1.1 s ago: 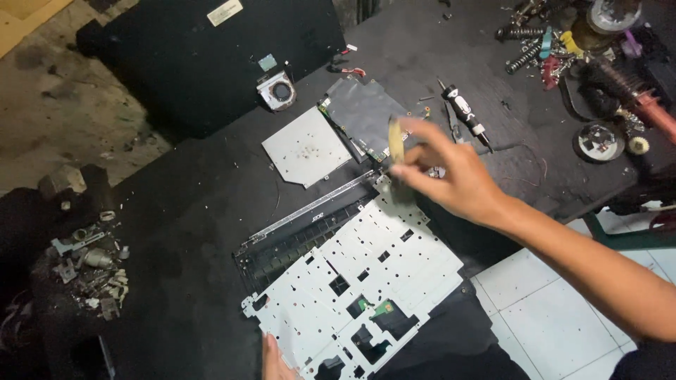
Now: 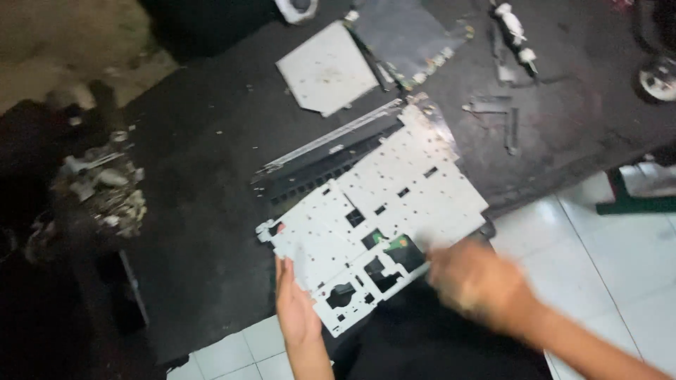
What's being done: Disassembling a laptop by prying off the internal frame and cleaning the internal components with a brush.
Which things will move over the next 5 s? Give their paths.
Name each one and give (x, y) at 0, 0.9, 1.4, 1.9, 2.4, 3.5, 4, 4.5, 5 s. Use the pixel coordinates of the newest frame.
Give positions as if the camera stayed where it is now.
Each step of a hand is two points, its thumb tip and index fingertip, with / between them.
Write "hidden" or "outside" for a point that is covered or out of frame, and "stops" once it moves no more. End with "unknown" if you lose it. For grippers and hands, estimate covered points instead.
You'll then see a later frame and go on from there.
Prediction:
perforated silver metal keyboard plate: (375, 216) (376, 221) (381, 233) (386, 237) (394, 231) (398, 229) (399, 228) (413, 225) (390, 241)
small wooden-handled brush: (444, 259) (418, 249) (371, 312) (438, 175) (379, 189) (364, 328) (409, 230) (328, 232) (478, 138)
left hand: (287, 259)/(285, 234) (275, 274)/(286, 249) (279, 278)/(287, 241) (286, 282)/(296, 259) (298, 274)/(308, 268) (286, 264)/(332, 231) (293, 266)/(331, 231) (338, 272)/(338, 249) (327, 286)/(319, 268)
right hand: (438, 279)/(434, 261) (407, 271)/(405, 264) (370, 306)/(375, 306) (424, 179)/(432, 170) (369, 211)/(364, 220) (395, 285)/(348, 271) (398, 258)/(403, 282) (322, 253)/(319, 244) (454, 144)/(466, 145)

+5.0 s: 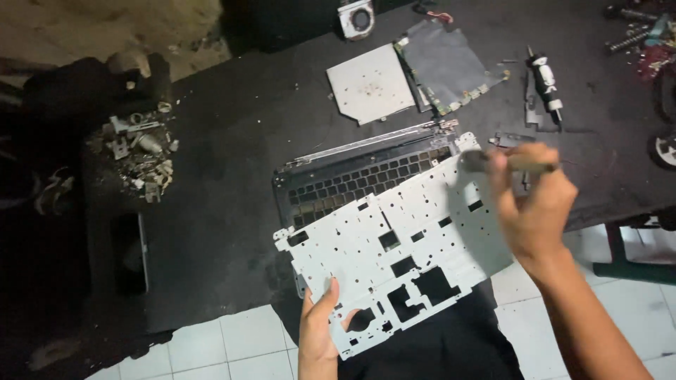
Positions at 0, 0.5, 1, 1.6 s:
perforated silver metal keyboard plate: (401, 251) (425, 239) (373, 256) (361, 227)
small wooden-handled brush: (507, 163) (378, 283) (527, 156) (497, 224)
left hand: (335, 281)/(328, 265) (343, 275)/(345, 256) (289, 283)/(287, 281) (287, 270)/(293, 253)
right hand: (484, 165)/(495, 168) (387, 269)/(388, 263) (507, 155)/(521, 149) (479, 222)/(542, 243)

